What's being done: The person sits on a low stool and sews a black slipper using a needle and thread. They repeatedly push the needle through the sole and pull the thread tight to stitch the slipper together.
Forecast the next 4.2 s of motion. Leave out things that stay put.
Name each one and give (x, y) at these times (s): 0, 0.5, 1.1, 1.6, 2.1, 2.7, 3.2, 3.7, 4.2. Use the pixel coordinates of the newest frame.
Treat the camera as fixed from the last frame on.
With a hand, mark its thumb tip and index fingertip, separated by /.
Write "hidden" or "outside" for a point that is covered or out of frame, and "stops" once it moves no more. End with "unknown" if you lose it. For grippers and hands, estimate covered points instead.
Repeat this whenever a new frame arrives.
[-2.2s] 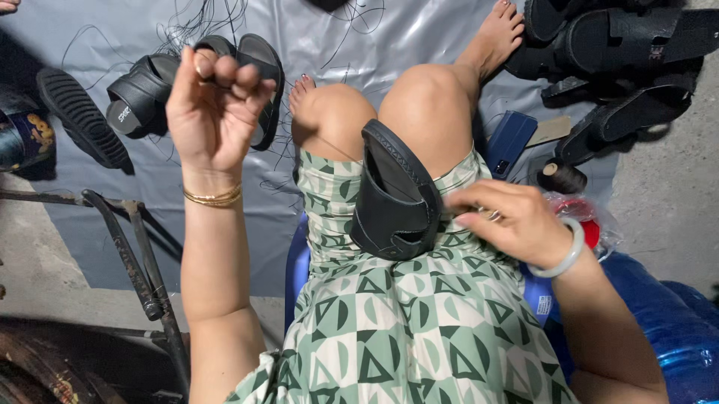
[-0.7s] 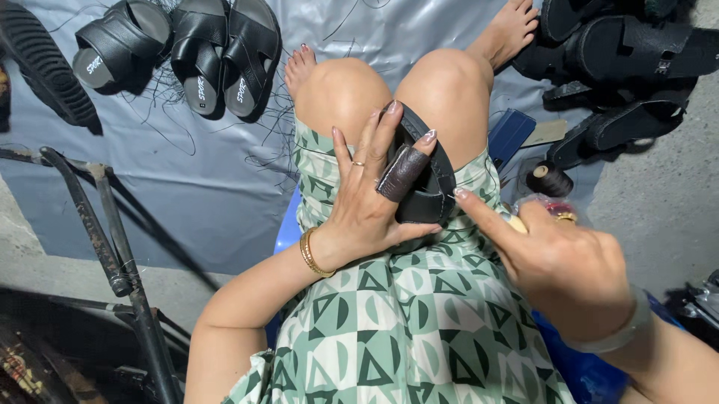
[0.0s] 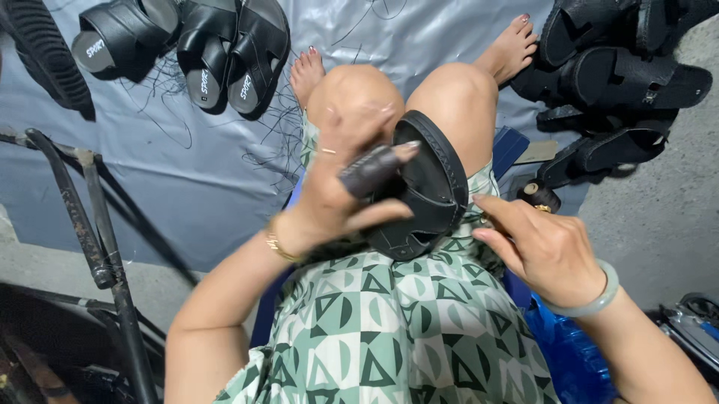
wooden-handled stitching needle: (497, 223) (491, 225) (618, 225) (512, 221) (520, 221) (532, 220) (515, 239) (516, 235) (488, 227)
black sewing thread: hidden hidden (528, 201) (373, 176) (316, 135) (351, 117) (323, 103) stops
left hand: (413, 210)/(412, 147) (420, 190)/(449, 189) (431, 185)/(465, 173) (370, 179)/(377, 166) (244, 79)/(249, 99) outside/(266, 34) (438, 228)/(431, 185) (448, 217)/(429, 198) (448, 207)/(415, 204)
right hand: (478, 234)/(481, 200) (482, 226)/(476, 191) (588, 225)/(573, 175) (485, 214)/(477, 201) (679, 145)/(679, 131) (536, 180)/(537, 198) (497, 245)/(495, 202) (489, 244)/(477, 206) (494, 246)/(464, 196)

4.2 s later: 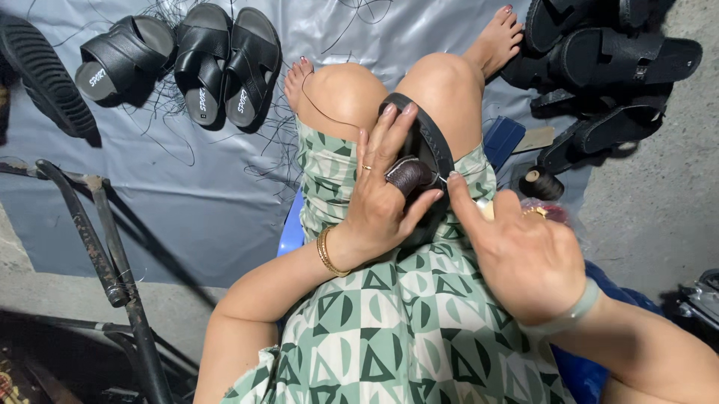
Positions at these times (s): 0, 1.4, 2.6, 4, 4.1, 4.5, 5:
black slipper: (420, 168) (430, 169) (419, 189) (408, 182) stops
wooden-handled stitching needle: (483, 208) (485, 213) hidden hidden hidden (505, 156) (531, 133)
black sewing thread: (311, 104) (432, 187) (333, 102) (338, 113) (340, 114) (345, 100) hidden
left hand: (441, 190)/(409, 191) (383, 213)/(390, 195) (421, 169)/(443, 162) (271, 45)/(276, 60) (265, 39)/(278, 53) outside (188, 73)/(204, 103)
right hand: (491, 226)/(457, 179) (470, 209)/(466, 184) (606, 239)/(587, 191) unknown

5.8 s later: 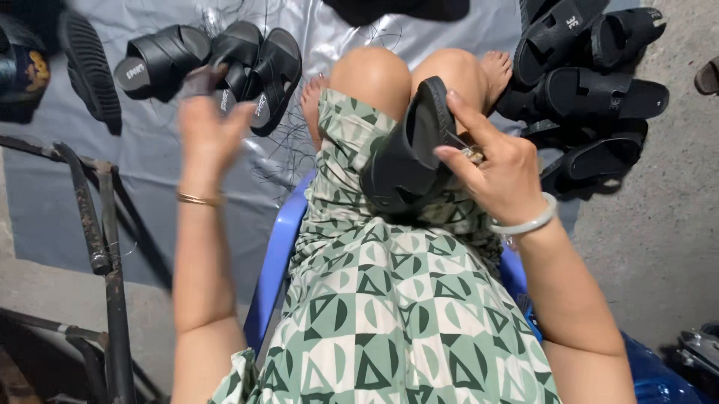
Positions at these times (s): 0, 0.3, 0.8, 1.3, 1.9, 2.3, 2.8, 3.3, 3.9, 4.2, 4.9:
black slipper: (411, 154) (439, 123) (432, 112) (434, 108) (428, 102) (406, 92) (415, 99) (399, 102) (398, 103) (407, 100) (415, 109)
wooden-handled stitching needle: (472, 154) (548, 127) (505, 147) (501, 148) (475, 140) (482, 145) (478, 147) (480, 141) (461, 143) (460, 146) (511, 188)
left hand: (249, 103)/(238, 83) (455, 176)/(421, 62) (440, 165)/(423, 55) (445, 166)/(425, 55) (450, 167)/(422, 57) (384, 101)/(384, 113) (409, 127)/(414, 120) (393, 138)/(404, 143) (409, 144)/(405, 128) (417, 144)/(392, 150) (425, 147)/(400, 137)
right hand: (440, 152)/(456, 101) (518, 129)/(521, 112) (481, 166)/(462, 131) (501, 148)/(459, 126) (466, 150)/(461, 128) (474, 157)/(473, 115) (470, 160)/(463, 114) (490, 147)/(458, 112) (458, 149)/(448, 110) (451, 149)/(444, 110) (523, 192)/(506, 182)

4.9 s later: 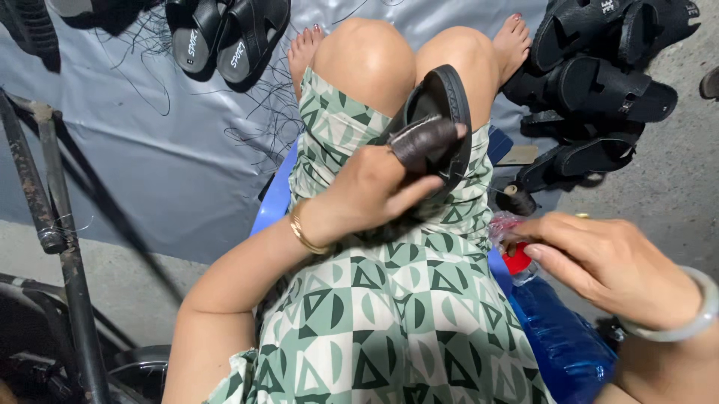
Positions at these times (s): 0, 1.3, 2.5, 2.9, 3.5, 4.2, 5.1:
black slipper: (434, 132) (415, 147) (446, 135) (444, 131) (431, 131) (441, 137) (446, 129)
wooden-handled stitching needle: (526, 239) (513, 191) (507, 196) (482, 185) (485, 192) (482, 194) (479, 185)
left hand: (440, 183)/(414, 168) (329, 98)/(304, 108) (448, 207)/(458, 83) (450, 204)/(456, 81) (401, 152)/(386, 135) (404, 126)/(400, 119) (442, 157)/(449, 138)
right hand: (539, 249)/(520, 228) (485, 192)/(489, 169) (497, 202)/(473, 171) (474, 189)/(470, 167) (496, 189)/(451, 154) (478, 193)/(480, 159) (473, 189)/(478, 155)

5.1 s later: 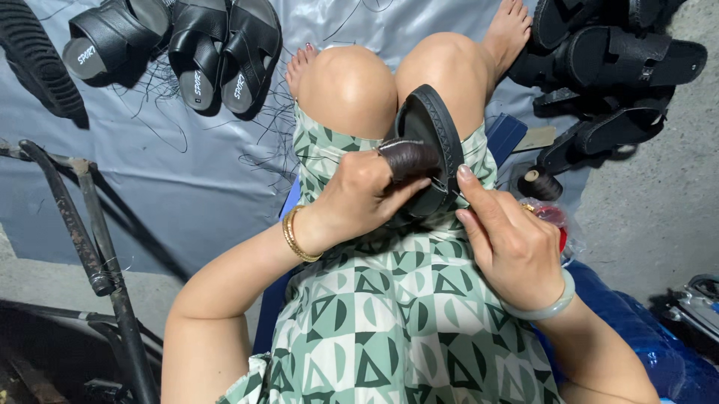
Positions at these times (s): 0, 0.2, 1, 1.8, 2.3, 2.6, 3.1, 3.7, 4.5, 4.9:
black slipper: (427, 155) (425, 151) (408, 170) (408, 170) (408, 170) (408, 170) (408, 170) (406, 186) (410, 197) (439, 164)
wooden-handled stitching needle: (470, 204) (468, 203) (541, 241) (678, 176) (619, 178) (598, 174) (518, 239) hidden hidden (498, 232)
black sewing thread: hidden hidden hidden (345, 160) (344, 161) (344, 146) (344, 111) hidden hidden hidden
left hand: (428, 182)/(432, 163) (420, 187)/(428, 166) (380, 160)/(380, 153) (279, 129)/(300, 150) (279, 127)/(297, 149) (282, 94)/(301, 110) (265, 16)/(287, 55) (24, 169)/(49, 182) (276, 234)/(255, 221) (444, 228)/(421, 138)
right hand: (465, 208)/(464, 176) (464, 204)/(465, 171) (540, 234)/(514, 233) (631, 157)/(638, 161) (600, 163)/(601, 167) (571, 164)/(567, 132) (533, 201)/(542, 228) (415, 167)/(440, 85) (442, 199)/(449, 154) (487, 236)/(454, 213)

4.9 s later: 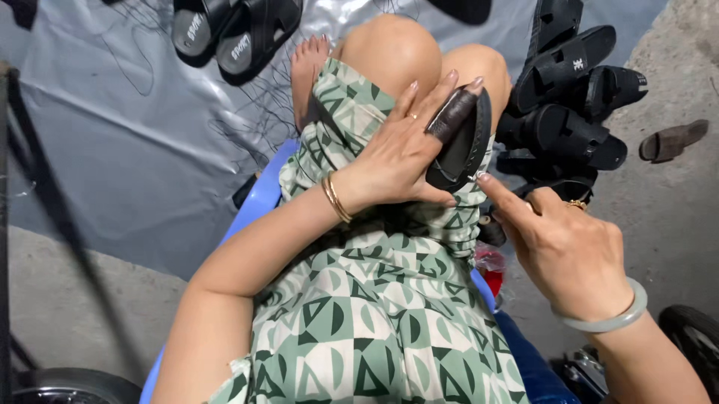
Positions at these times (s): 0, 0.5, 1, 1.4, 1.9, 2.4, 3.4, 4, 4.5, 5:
black slipper: (461, 144) (461, 142) (466, 142) (466, 139) (445, 133) (456, 141) (462, 130) (468, 131) (450, 144) (450, 144)
wooden-handled stitching needle: (521, 203) (516, 203) (498, 200) (484, 191) (485, 196) (496, 207) (486, 186) (580, 229) (532, 218) (498, 211)
black sewing thread: hidden hidden hidden hidden hidden hidden hidden (508, 196) (482, 200) (452, 204)
left hand: (449, 209)/(467, 100) (452, 205)/(468, 102) (456, 206)/(454, 126) (456, 208)/(439, 144) (428, 168)/(417, 194) (446, 171)/(452, 157) (444, 177)/(467, 126) (463, 175)/(484, 139) (404, 123)/(373, 88) (435, 205)/(432, 205)
right hand: (505, 210)/(483, 177) (501, 208)/(481, 179) (493, 204)/(487, 163) (489, 195)/(473, 163) (475, 198)/(487, 157) (477, 199)/(488, 163) (475, 185)/(466, 157) (558, 242)/(551, 189) (507, 215)/(508, 204) (475, 194)/(474, 196)

